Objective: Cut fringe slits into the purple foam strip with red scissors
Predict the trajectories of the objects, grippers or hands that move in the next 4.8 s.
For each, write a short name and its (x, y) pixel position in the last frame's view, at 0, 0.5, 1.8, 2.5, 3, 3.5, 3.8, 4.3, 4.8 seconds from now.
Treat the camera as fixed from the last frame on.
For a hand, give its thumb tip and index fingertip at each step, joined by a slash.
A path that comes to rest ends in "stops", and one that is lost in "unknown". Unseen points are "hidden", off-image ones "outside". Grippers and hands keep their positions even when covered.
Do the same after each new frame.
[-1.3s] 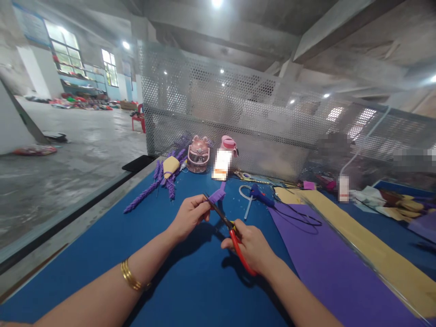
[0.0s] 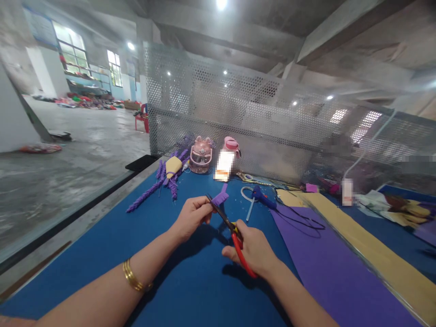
right hand: (219, 251)/(235, 239) (225, 242)/(236, 246) (220, 243)/(235, 244) (221, 240)/(235, 241) (221, 240)/(236, 243) (237, 235)/(232, 249) (237, 237)/(230, 248) stops

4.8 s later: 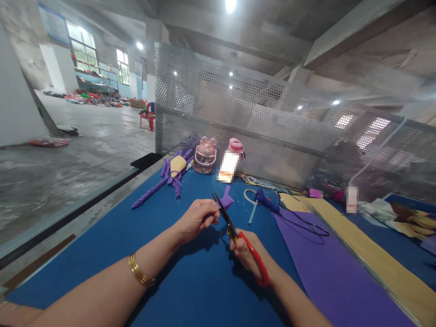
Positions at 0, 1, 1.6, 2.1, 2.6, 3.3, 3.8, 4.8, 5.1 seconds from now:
right hand: (239, 240)/(234, 250) (249, 239)/(232, 249) (249, 241)/(231, 249) (227, 253)/(238, 246) (225, 253)/(241, 245) (234, 248)/(234, 251) (240, 244)/(231, 250) (240, 240)/(232, 250) (239, 241)/(232, 250)

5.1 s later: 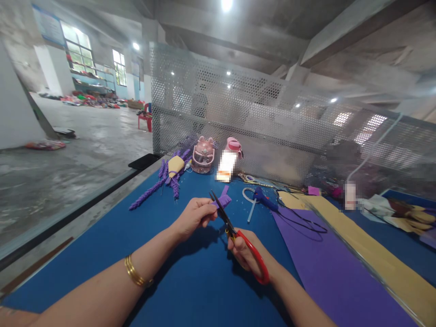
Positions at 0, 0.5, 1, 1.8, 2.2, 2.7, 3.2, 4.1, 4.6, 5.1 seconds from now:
right hand: (237, 240)/(230, 249) (236, 240)/(231, 248) (233, 246)/(230, 246) (222, 249)/(238, 244) (220, 248)/(233, 240) (221, 242)/(234, 241) (220, 241)/(233, 241) (216, 246)/(232, 240) stops

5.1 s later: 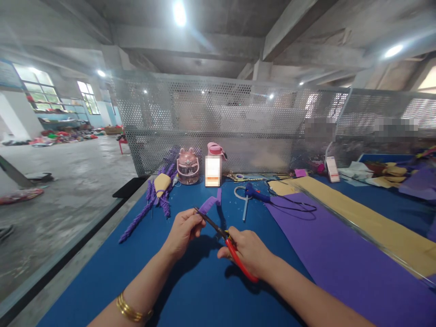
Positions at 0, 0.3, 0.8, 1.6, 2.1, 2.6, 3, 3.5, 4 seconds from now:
right hand: (214, 254)/(228, 245) (215, 255)/(229, 243) (214, 253)/(228, 243) (214, 252)/(228, 245) (225, 245)/(234, 253) (229, 250)/(229, 254) (227, 247)/(234, 253) (227, 245)/(233, 255) (232, 241)/(229, 254)

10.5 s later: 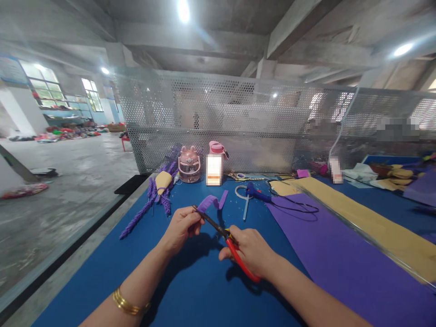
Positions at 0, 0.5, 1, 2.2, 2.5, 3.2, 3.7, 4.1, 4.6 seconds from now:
right hand: (215, 251)/(230, 244) (215, 251)/(231, 245) (215, 257)/(230, 243) (214, 250)/(230, 246) (215, 250)/(230, 248) (228, 249)/(229, 253) (227, 242)/(231, 254) stops

